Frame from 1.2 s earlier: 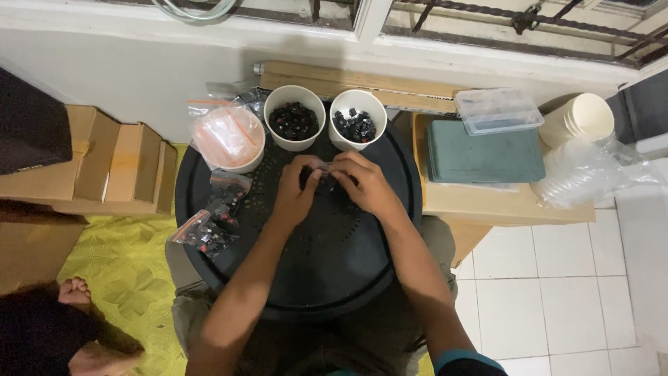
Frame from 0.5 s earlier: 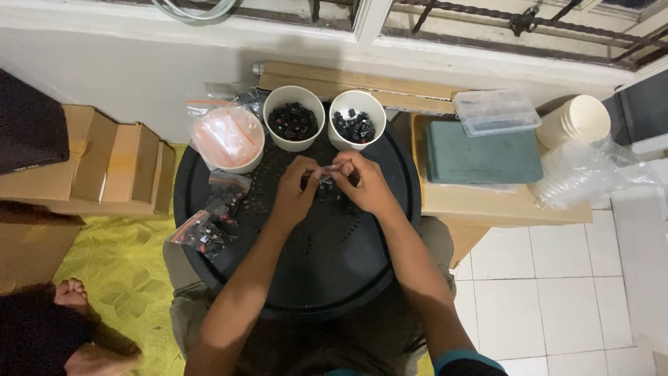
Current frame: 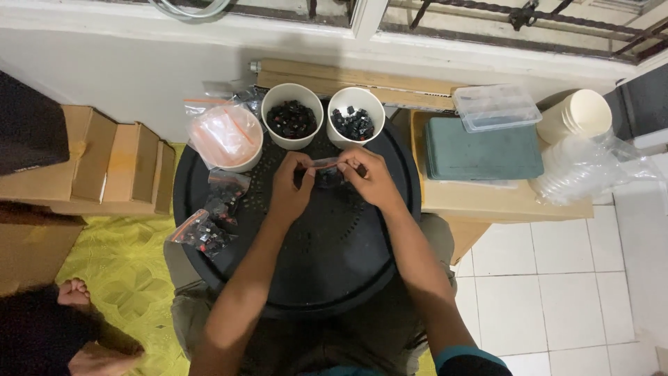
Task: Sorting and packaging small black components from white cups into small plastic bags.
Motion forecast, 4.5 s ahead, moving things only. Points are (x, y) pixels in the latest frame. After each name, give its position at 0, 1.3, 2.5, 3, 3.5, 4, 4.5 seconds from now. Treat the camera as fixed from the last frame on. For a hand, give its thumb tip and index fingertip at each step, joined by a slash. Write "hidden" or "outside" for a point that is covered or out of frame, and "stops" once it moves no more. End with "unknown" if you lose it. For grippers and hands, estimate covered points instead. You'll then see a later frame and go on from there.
small zip bag filled with black components: (328, 173) (325, 183) (328, 184) (338, 178) (338, 175) (340, 170) (240, 205)
left hand: (310, 165)/(312, 166) (317, 168)/(320, 171) (324, 171)/(327, 171) (317, 166)/(323, 166) (313, 162)/(319, 163) (318, 167)/(321, 169) (231, 183)/(232, 181)
right hand: (340, 163)/(337, 164) (331, 170)/(325, 170) (330, 171)/(328, 171) (338, 167)/(339, 168) (343, 168)/(343, 165) (350, 157)/(347, 156) (267, 185)/(263, 174)

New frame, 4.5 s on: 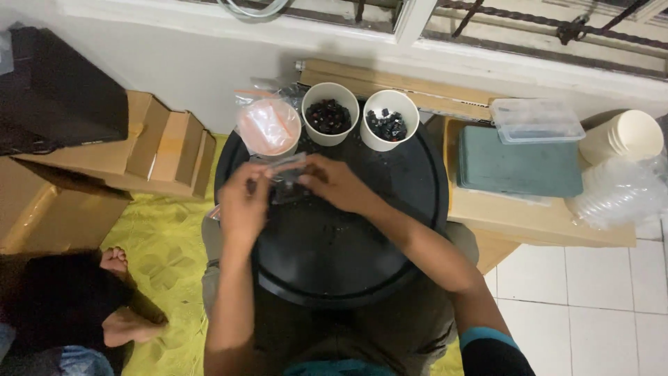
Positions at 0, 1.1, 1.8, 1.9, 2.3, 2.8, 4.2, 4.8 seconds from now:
small zip bag filled with black components: (286, 179) (233, 174) (256, 176) stops
small empty clear zip bag: hidden hidden hidden hidden hidden (251, 129) (246, 126) (207, 122)
left hand: (269, 171)/(270, 169) (215, 171)/(214, 174) (211, 148)/(204, 154) (225, 141)/(220, 146) (251, 143)/(239, 148) (250, 144)/(241, 152) (239, 137)/(239, 145) (206, 137)/(219, 149)
right hand: (301, 176)/(297, 166) (238, 184)/(247, 163) (268, 167)/(277, 180) (274, 155)/(287, 177) (279, 146)/(268, 128) (273, 146)/(264, 134) (273, 163)/(267, 138) (256, 161)/(284, 158)

